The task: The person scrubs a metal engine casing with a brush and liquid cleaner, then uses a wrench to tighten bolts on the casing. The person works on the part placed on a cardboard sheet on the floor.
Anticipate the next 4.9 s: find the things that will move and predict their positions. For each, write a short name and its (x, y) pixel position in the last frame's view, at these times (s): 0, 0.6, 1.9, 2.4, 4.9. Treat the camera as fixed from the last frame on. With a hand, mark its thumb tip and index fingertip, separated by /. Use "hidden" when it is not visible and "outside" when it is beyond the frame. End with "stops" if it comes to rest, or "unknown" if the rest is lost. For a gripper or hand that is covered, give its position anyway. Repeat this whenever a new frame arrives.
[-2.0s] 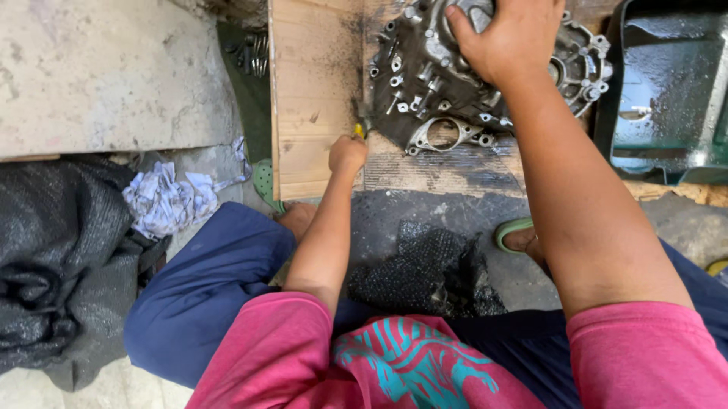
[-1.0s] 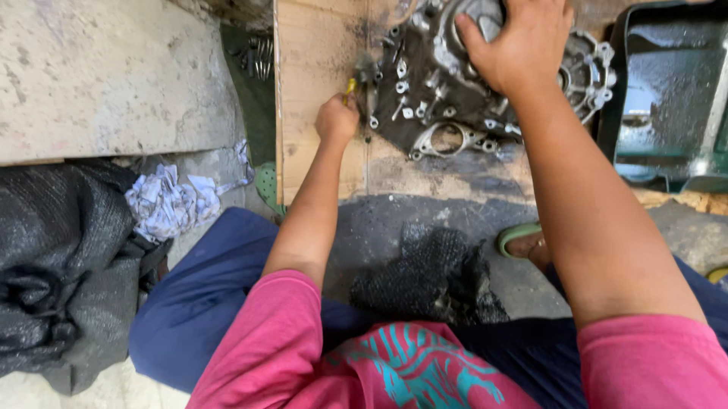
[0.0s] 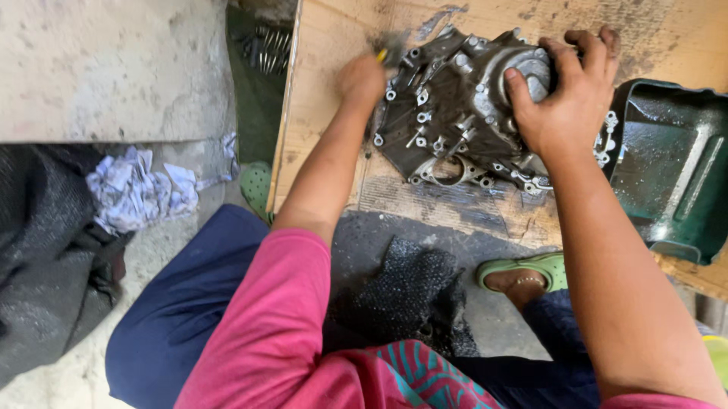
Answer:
yellow-handled paintbrush: (381, 56) (406, 42) (404, 41) (377, 63) (385, 195)
metal engine casing: (491, 111) (501, 99) (504, 106) (503, 111) (513, 120)
left hand: (380, 66)/(376, 67) (397, 38)/(391, 36) (390, 48)/(387, 50) (368, 80)/(359, 81) (377, 201)/(386, 177)
right hand: (521, 85)/(545, 53) (514, 78)/(549, 41) (517, 73)/(551, 43) (517, 78)/(548, 45) (510, 62)/(545, 43)

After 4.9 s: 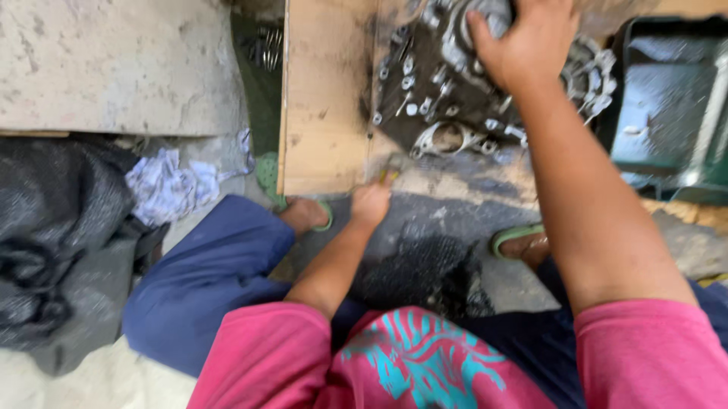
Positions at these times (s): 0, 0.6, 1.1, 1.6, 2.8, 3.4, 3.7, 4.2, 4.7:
yellow-handled paintbrush: (389, 177) (376, 96) (397, 78) (413, 54) (394, 64) (401, 61) (388, 33) (439, 16) (427, 40)
metal engine casing: (489, 74) (466, 72) (457, 71) (455, 67) (446, 69) (450, 67) (444, 63) (439, 52) (438, 48)
left hand: (382, 184)/(389, 161) (372, 109)/(371, 108) (386, 95)/(386, 92) (402, 60)/(402, 56) (387, 79)/(395, 72) (391, 70)/(392, 70) (380, 44)/(384, 40) (420, 24)/(422, 19) (416, 40)/(413, 43)
right hand: (475, 17)/outside (490, 29)/outside (498, 32)/outside (501, 31)/(519, 0) (496, 34)/(513, 1) (493, 29)/outside (489, 30)/outside (488, 35)/outside (489, 37)/(509, 1)

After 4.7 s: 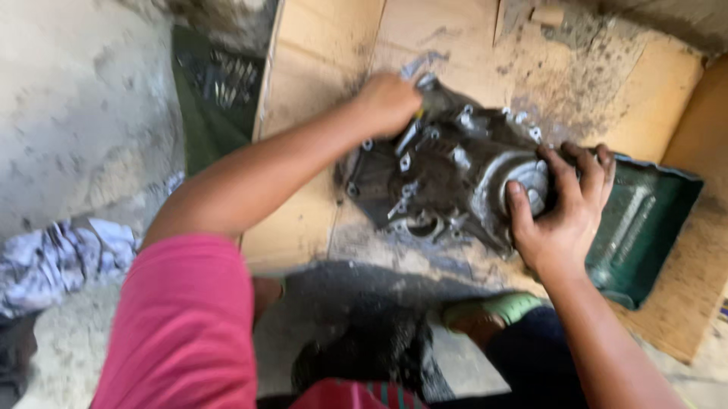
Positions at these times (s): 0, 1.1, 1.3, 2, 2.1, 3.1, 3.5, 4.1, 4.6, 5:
yellow-handled paintbrush: (419, 112) (415, 111) (401, 115) (412, 99) (421, 96) (415, 95) (410, 101) (425, 75) (468, 59) (379, 130)
left hand: (407, 110)/(403, 111) (409, 120)/(409, 117) (391, 117)/(394, 114) (404, 111)/(406, 94) (412, 110)/(413, 93) (430, 64)/(421, 66) (415, 83)/(407, 87) (427, 66)/(417, 73) (450, 52)/(441, 64) (379, 124)/(367, 130)

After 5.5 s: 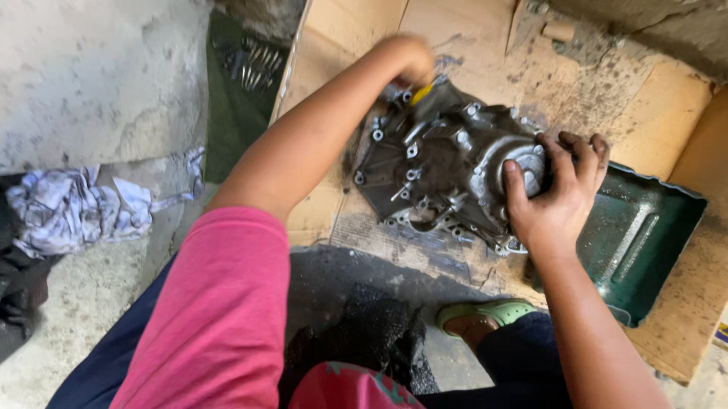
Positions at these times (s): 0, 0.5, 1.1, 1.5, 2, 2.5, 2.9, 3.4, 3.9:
yellow-handled paintbrush: (421, 94) (465, 29) (476, 42) (428, 73) (439, 35) (438, 71) (439, 74) (427, 76) (430, 80)
metal engine casing: (457, 168) (458, 172) (470, 167) (470, 158) (467, 161) (467, 160) (472, 158) (467, 160) (463, 161)
left hand: (425, 97)/(417, 97) (450, 50)/(445, 48) (474, 45)/(470, 40) (429, 59)/(426, 55) (422, 46)/(420, 50) (418, 73)/(418, 65) (429, 83)/(422, 79) (422, 77)/(418, 76) (419, 84)/(418, 75)
right hand: (512, 168)/(544, 144) (515, 166)/(544, 141) (531, 167)/(544, 141) (524, 172)/(541, 142) (523, 170)/(542, 140) (521, 171)/(542, 143) (523, 168)/(547, 137) (521, 172)/(544, 142) (522, 175)/(545, 146)

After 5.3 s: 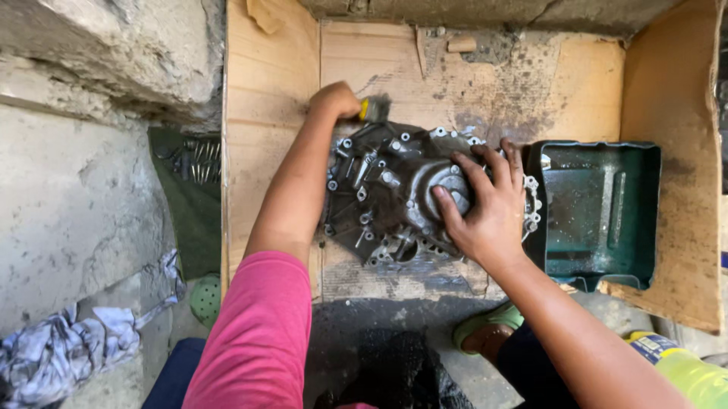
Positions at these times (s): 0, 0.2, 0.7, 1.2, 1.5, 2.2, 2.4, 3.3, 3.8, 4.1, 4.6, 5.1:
yellow-handled paintbrush: (364, 109) (353, 76) (345, 133) (316, 121) (321, 178) (314, 131) (316, 161) (311, 162) (324, 190) (313, 241) (357, 274) (392, 264)
left hand: (354, 114)/(348, 111) (346, 78)/(343, 81) (340, 135)/(327, 146) (313, 145)/(306, 150) (306, 189)/(307, 183) (314, 140)/(306, 147) (319, 165)/(310, 170) (315, 163)/(301, 161) (312, 197)/(315, 179) (308, 252)/(306, 231) (360, 281)/(353, 262) (393, 296)/(383, 256)
right hand: (440, 191)/(458, 158) (436, 192)/(455, 157) (431, 188)/(451, 157) (433, 185)/(452, 157) (431, 183)/(449, 155) (427, 184)/(447, 157) (426, 184)/(445, 155) (424, 182)/(446, 152) (426, 182)/(444, 155) (428, 173)/(444, 149) (451, 154)/(462, 128) (403, 266)/(389, 257)

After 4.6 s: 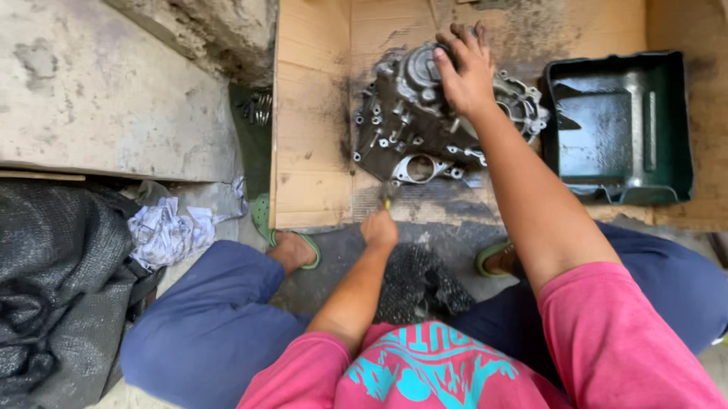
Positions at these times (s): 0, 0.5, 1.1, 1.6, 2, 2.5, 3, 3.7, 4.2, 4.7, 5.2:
yellow-handled paintbrush: (387, 203) (409, 173) (429, 153) (436, 152) (517, 154) (471, 123) (520, 129) (533, 102) (514, 110) (542, 89) (499, 114)
metal engine casing: (444, 116) (447, 114) (447, 114) (447, 114) (448, 114) (460, 116) stops
left hand: (389, 208)/(383, 194) (412, 204)/(401, 167) (384, 169)/(380, 142) (365, 151)/(361, 134) (366, 108)/(362, 98) (420, 56)/(397, 38) (433, 48)/(405, 35) stops
right hand: (438, 46)/(446, 28) (417, 171)/(407, 170) (427, 167)/(430, 165) (434, 162)/(434, 167) (515, 152)/(538, 164) (476, 123)/(480, 149) (508, 130)/(535, 149) (522, 115)/(554, 125) (515, 100)/(543, 113) (530, 90)/(556, 98) (498, 107)/(534, 107)

